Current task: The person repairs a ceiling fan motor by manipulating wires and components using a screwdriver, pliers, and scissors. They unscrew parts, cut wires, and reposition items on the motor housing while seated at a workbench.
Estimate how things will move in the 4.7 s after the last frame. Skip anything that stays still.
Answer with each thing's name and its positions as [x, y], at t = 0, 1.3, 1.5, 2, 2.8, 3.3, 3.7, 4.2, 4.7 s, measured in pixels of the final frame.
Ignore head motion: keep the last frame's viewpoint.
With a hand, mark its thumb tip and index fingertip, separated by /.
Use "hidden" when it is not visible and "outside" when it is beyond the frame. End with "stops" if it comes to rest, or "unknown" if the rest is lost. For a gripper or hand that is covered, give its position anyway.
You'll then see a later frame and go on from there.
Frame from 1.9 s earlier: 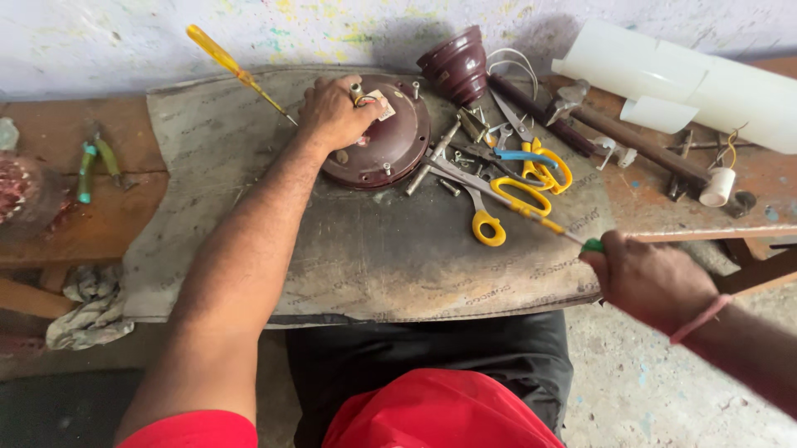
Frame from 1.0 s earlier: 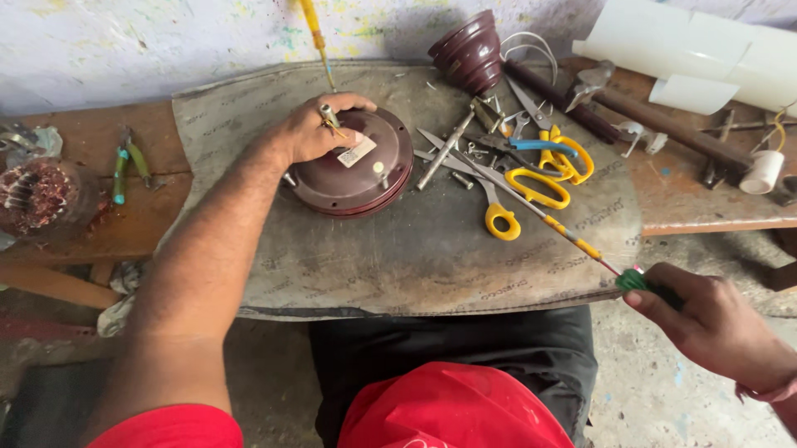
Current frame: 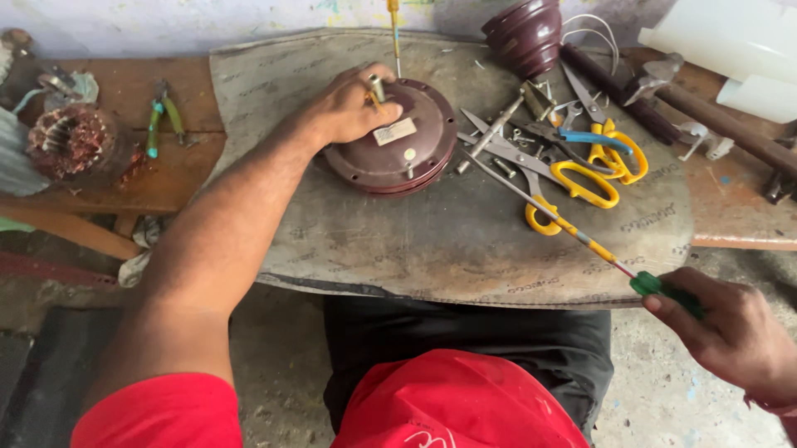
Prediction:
maroon ceiling fan motor housing: [392, 137] [412, 131] [409, 132] [400, 129] stops
long green-handled screwdriver: [588, 241] [575, 269] [582, 272] [618, 221] [631, 150] [582, 255] [624, 200] [581, 253] [579, 253]
yellow-handled screwdriver: [395, 25] [388, 27] [375, 28] [302, 31] [299, 24] stops
left hand: [398, 113]/[391, 85] [392, 62]/[392, 66] [387, 63]/[387, 66] [354, 58]/[350, 69] [419, 114]/[406, 75] [412, 110]/[395, 108] [409, 108]/[399, 76] stops
right hand: [648, 303]/[658, 293] [636, 330]/[645, 347] [651, 334]/[668, 356] [696, 270]/[696, 242] [755, 153]/[721, 142] [645, 324]/[641, 299] [729, 234]/[693, 214] [643, 314]/[635, 297] [645, 296]/[651, 334]

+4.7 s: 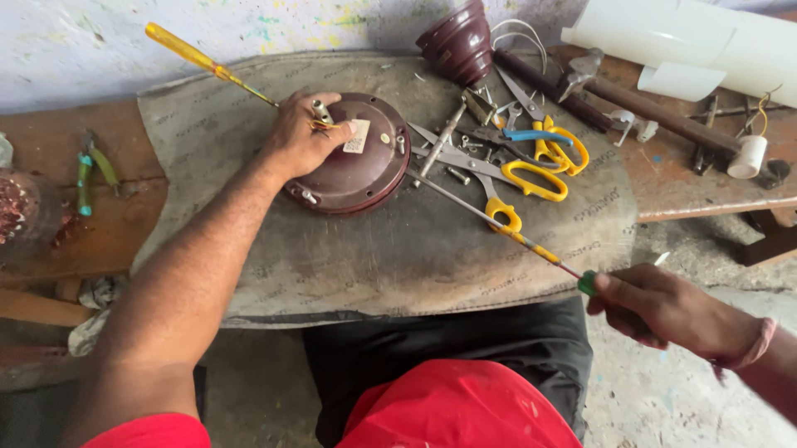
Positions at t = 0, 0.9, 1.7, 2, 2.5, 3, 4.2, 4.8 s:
long green-handled screwdriver: [536, 249] [577, 232] [551, 135] [521, 127] [513, 137] stops
yellow-handled screwdriver: [214, 67] [273, 39] [287, 41] [291, 40] [271, 103] stops
left hand: [352, 134]/[336, 101] [359, 141]/[367, 99] [364, 116]/[331, 90] [342, 126]/[324, 102] [339, 134]/[325, 111] [371, 134]/[332, 130] [366, 134]/[327, 98] [363, 139]/[319, 143]
right hand: [600, 281]/[612, 315] [652, 274]/[659, 257] [606, 173]/[617, 169] [569, 155]/[583, 136] [566, 157]/[587, 142] [573, 160]/[592, 145] stops

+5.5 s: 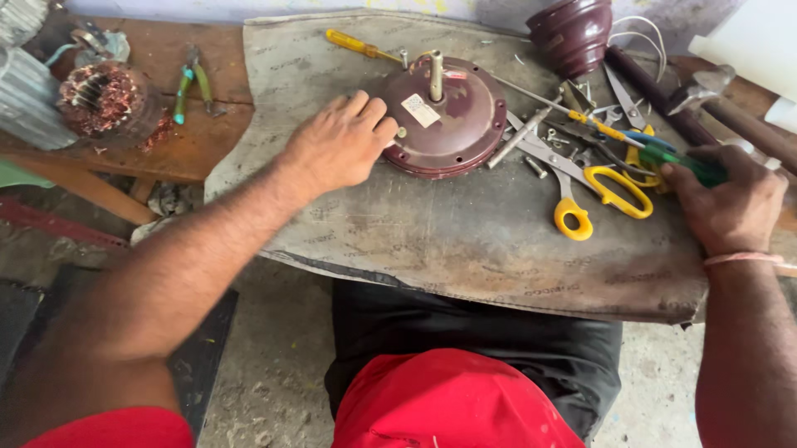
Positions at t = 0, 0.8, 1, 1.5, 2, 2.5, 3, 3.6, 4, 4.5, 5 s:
left hand: [380, 142]/[378, 134] [401, 138]/[368, 136] [393, 133]/[406, 108] [385, 135]/[409, 104] [396, 132]/[398, 114] [401, 138]/[399, 105] [395, 131]/[419, 99] [399, 141]/[396, 107] [398, 136]/[390, 112] [435, 164]/[431, 156] [494, 141]/[464, 135]

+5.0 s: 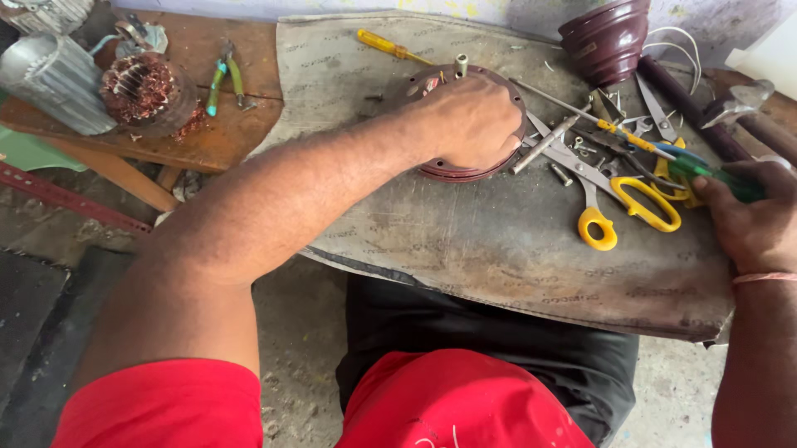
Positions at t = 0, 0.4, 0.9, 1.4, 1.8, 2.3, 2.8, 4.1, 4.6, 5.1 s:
long green-handled screwdriver: [633, 139] [638, 138] [636, 138] [637, 138] [640, 138] [638, 140] [641, 143] hidden hidden [625, 119]
left hand: [513, 143]/[484, 135] [495, 138]/[519, 129] [501, 139]/[526, 127] [517, 142]/[522, 123] [510, 151]/[504, 140] [511, 145]/[532, 131] [503, 150]/[507, 142] [406, 151]/[387, 125] stops
right hand: [702, 186]/[723, 180] [707, 184]/[729, 180] [705, 188]/[733, 181] [707, 189]/[735, 181] [708, 189]/[736, 178] [708, 187]/[736, 177] [723, 186]/[751, 183] [467, 127]/[467, 135] [463, 129]/[459, 135] [466, 146]/[462, 138]

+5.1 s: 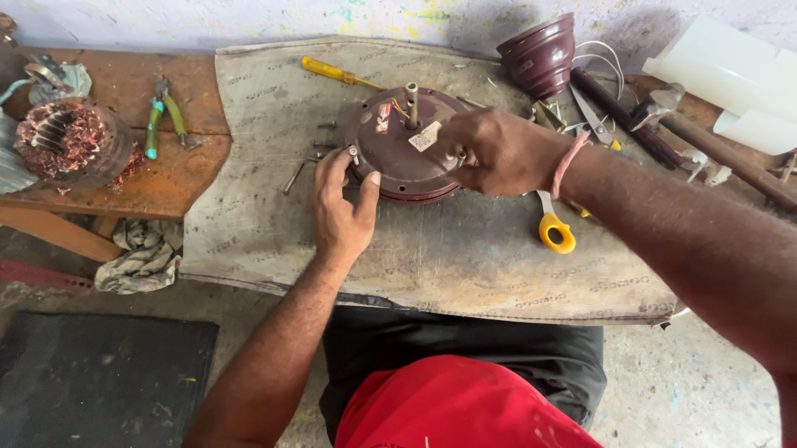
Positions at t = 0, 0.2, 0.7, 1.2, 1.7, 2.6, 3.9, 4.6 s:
small metal hex key: [457, 158] [448, 155] [448, 152] [449, 154] [446, 156] [448, 154] [482, 117] [499, 137]
left hand: [373, 177]/[351, 151] [372, 179]/[351, 152] [373, 178]/[351, 150] [372, 178]/[350, 151] [371, 178]/[349, 150] [372, 176]/[350, 149] [362, 159]/[345, 143] [381, 89]/[352, 86]
right hand: [438, 169]/[431, 160] [458, 157]/[475, 158] [457, 155]/[480, 157] [449, 163]/[478, 160] [445, 162]/[457, 161] [448, 161]/[470, 162] [485, 115]/[487, 112] [505, 135]/[510, 125]

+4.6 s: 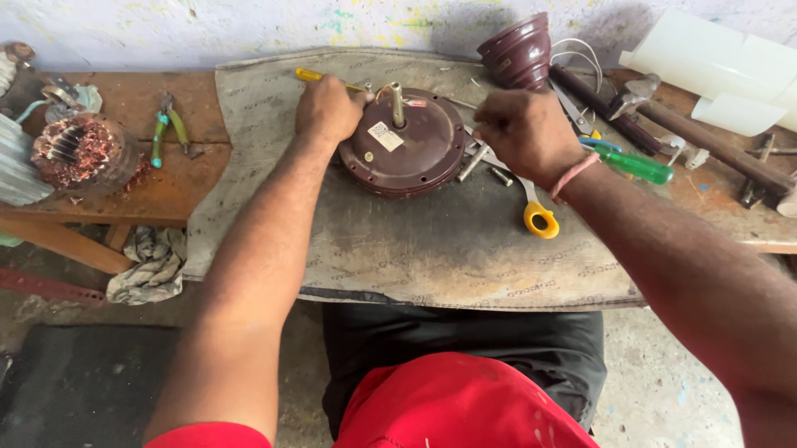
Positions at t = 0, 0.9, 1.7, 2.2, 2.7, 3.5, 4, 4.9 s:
small metal hex key: [474, 134] hidden hidden [459, 129] [440, 144] hidden hidden hidden
left hand: [368, 97]/[341, 96] [463, 136]/[463, 67] [334, 112]/[335, 93] [349, 108]/[355, 97] [360, 105]/[365, 96] [357, 111]/[362, 105] stops
right hand: [480, 132]/[484, 122] [459, 120]/[464, 115] [450, 126]/[484, 138] [449, 129]/[469, 112] [443, 137]/[467, 126] [453, 150]/[446, 136] [453, 146]/[451, 139] [448, 145]/[456, 137]

